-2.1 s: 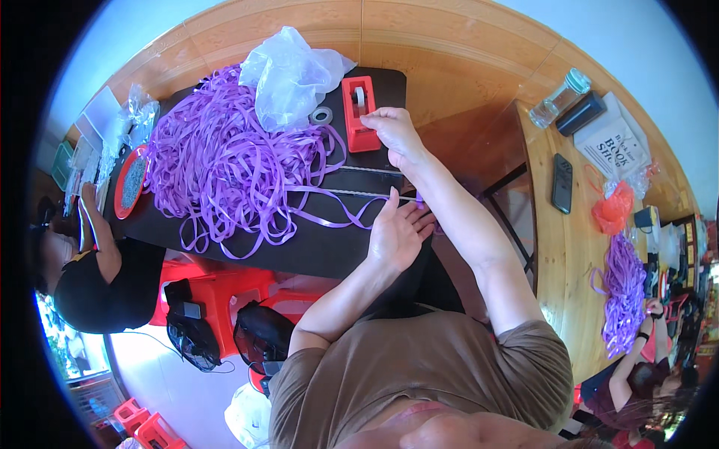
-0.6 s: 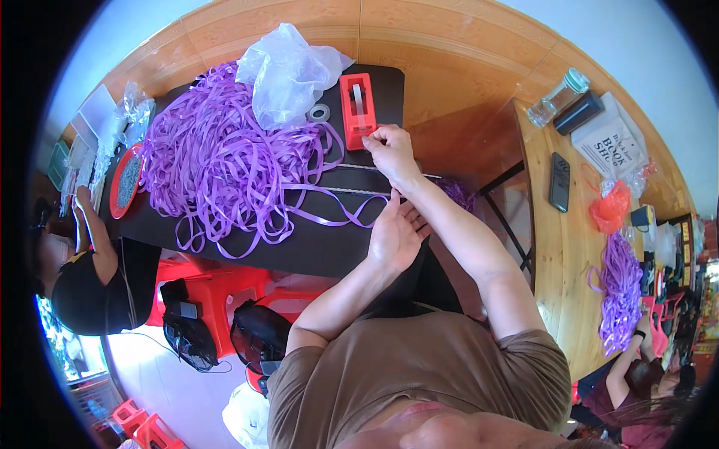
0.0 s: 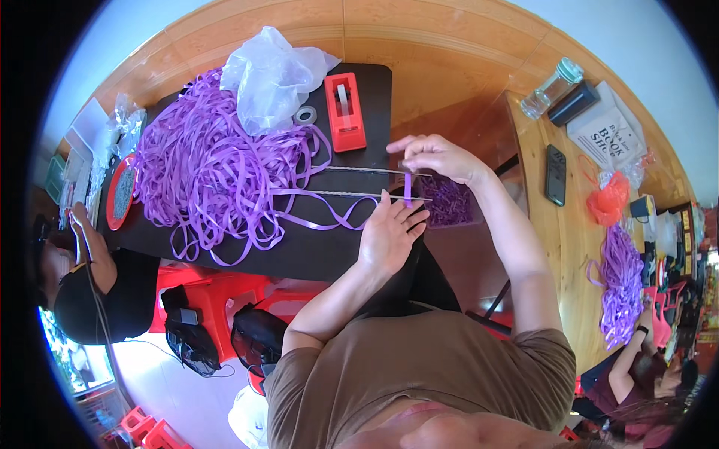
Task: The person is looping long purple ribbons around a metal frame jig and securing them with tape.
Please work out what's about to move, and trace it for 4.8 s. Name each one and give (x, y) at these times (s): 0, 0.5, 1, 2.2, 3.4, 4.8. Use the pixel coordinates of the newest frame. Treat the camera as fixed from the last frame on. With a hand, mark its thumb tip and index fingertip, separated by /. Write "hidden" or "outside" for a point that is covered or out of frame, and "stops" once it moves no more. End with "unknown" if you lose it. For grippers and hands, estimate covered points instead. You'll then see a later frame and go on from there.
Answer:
right hand: (410, 164)/(413, 172) (411, 189)/(417, 190) (410, 188)/(416, 186) (409, 187)/(420, 184) (425, 190)/(415, 188) (402, 190)/(397, 191)

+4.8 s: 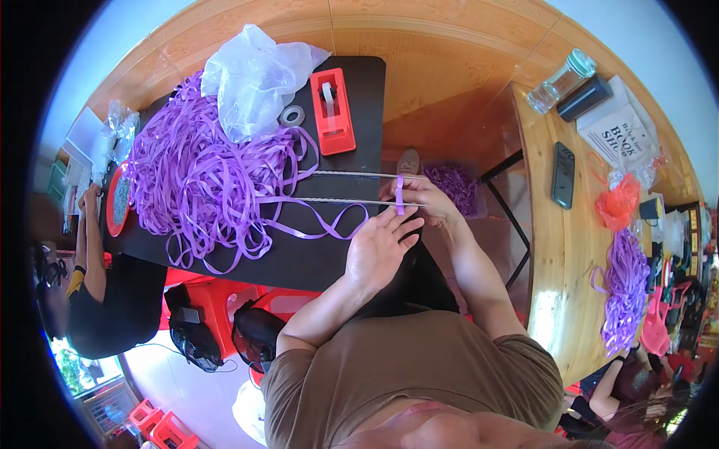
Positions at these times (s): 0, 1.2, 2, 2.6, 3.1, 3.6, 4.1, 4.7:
left hand: (377, 214)/(406, 206) (378, 211)/(407, 205) (378, 211)/(406, 205) (379, 212)/(406, 205) (390, 227)/(402, 211) (419, 258)/(435, 241) (278, 418)/(502, 448) (307, 416)/(358, 389)
right hand: (395, 193)/(390, 193) (415, 177)/(394, 163) (402, 183)/(403, 160) (423, 181)/(410, 160) (410, 187)/(411, 172) (491, 171)/(498, 158) (367, 239)/(365, 220) (369, 244)/(370, 243)

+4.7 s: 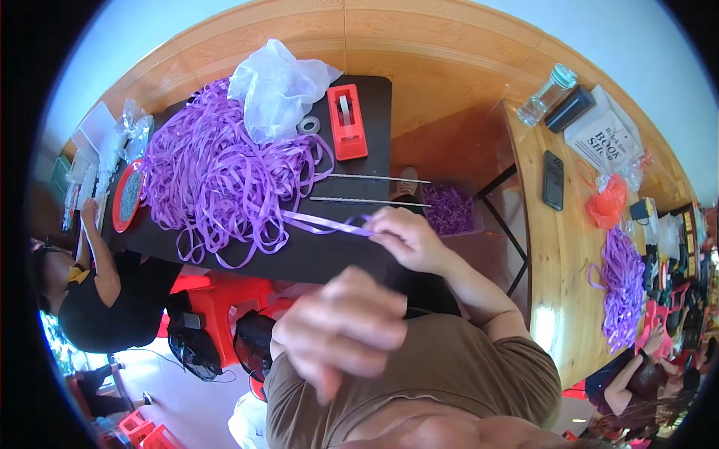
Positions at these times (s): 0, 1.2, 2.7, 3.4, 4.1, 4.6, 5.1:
long purple ribbon loop: (331, 226) (435, 243) (432, 228) (439, 221) (407, 227) (407, 227) (430, 248)
left hand: (330, 384)/(384, 346) (427, 248)/(436, 256) (426, 254)/(432, 240) (394, 241)/(401, 233) (385, 207)/(386, 183) (388, 208)/(388, 186) (420, 249)/(430, 228)
right hand: (380, 238)/(381, 237) (479, 227)/(480, 211) (441, 227)/(436, 218) (471, 217)/(469, 214) (434, 268)/(436, 266) (435, 267)/(435, 264) (443, 244)/(433, 217)

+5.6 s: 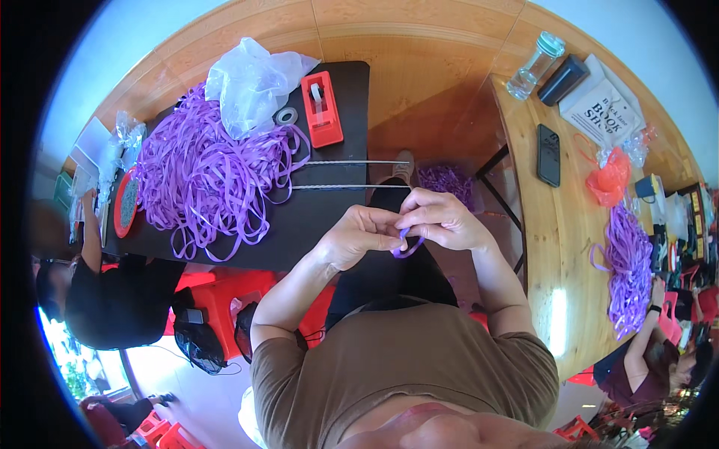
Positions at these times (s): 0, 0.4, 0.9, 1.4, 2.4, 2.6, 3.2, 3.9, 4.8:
long purple ribbon loop: (406, 241) (407, 247) (405, 252) (411, 247) (416, 193) (405, 178) (392, 185) (390, 219) (388, 221)
left hand: (399, 244)/(411, 225) (398, 248)/(407, 237) (402, 249)/(407, 248) (400, 237)/(400, 232) (418, 209)/(419, 203) (406, 195)/(407, 189) (394, 195)/(397, 191) (392, 275)/(400, 271) (389, 287)/(391, 278)
right hand: (412, 236)/(403, 227) (416, 242)/(412, 234) (416, 247)/(412, 241) (417, 234)/(412, 227) (421, 159)/(420, 151) (403, 149)/(402, 139) (382, 171)/(381, 164) (390, 270)/(387, 271) (387, 296)/(385, 300)

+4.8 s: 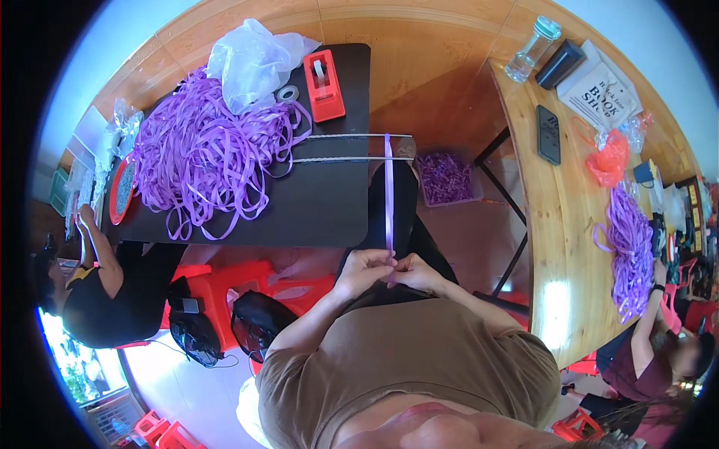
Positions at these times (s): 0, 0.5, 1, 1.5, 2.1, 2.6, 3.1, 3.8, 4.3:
left hand: (391, 267)/(393, 258) (391, 260)/(393, 255) (391, 271)/(399, 265) (386, 276)/(393, 270) (384, 257)/(389, 242) (392, 269)/(396, 254) (398, 218)/(401, 211) (387, 224)/(390, 226) (387, 237)/(390, 239)
right hand: (389, 278)/(387, 282) (390, 277)/(388, 281) (395, 266)/(393, 271) (394, 253)/(394, 258) (392, 265)/(390, 265) (388, 272)/(387, 275) (393, 273)/(400, 278) (391, 272)/(392, 274) (389, 265)/(390, 269)

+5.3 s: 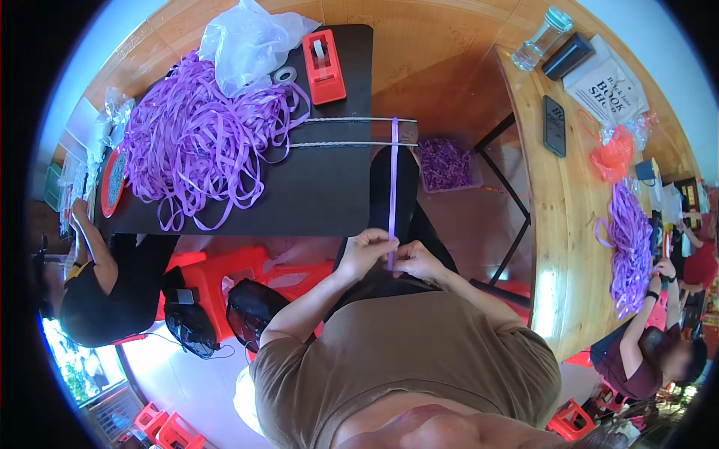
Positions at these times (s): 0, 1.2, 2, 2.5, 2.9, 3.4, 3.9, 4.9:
long purple ribbon loop: (393, 194) (393, 186) (393, 186) (394, 186) (393, 177) (398, 167) (396, 175) (395, 185)
left hand: (395, 244)/(395, 241) (394, 215)/(388, 198) (393, 219)/(395, 210) (393, 223)/(397, 211) (389, 225)/(395, 216) (393, 185)/(405, 174) (388, 137)/(401, 128) (392, 132)/(398, 134)
right hand: (392, 267)/(389, 269) (408, 233)/(407, 236) (395, 160)/(385, 165) (406, 189)/(400, 173) (399, 203)/(392, 188) (401, 202)/(398, 189) (397, 212)/(392, 201) (397, 225)/(394, 218)

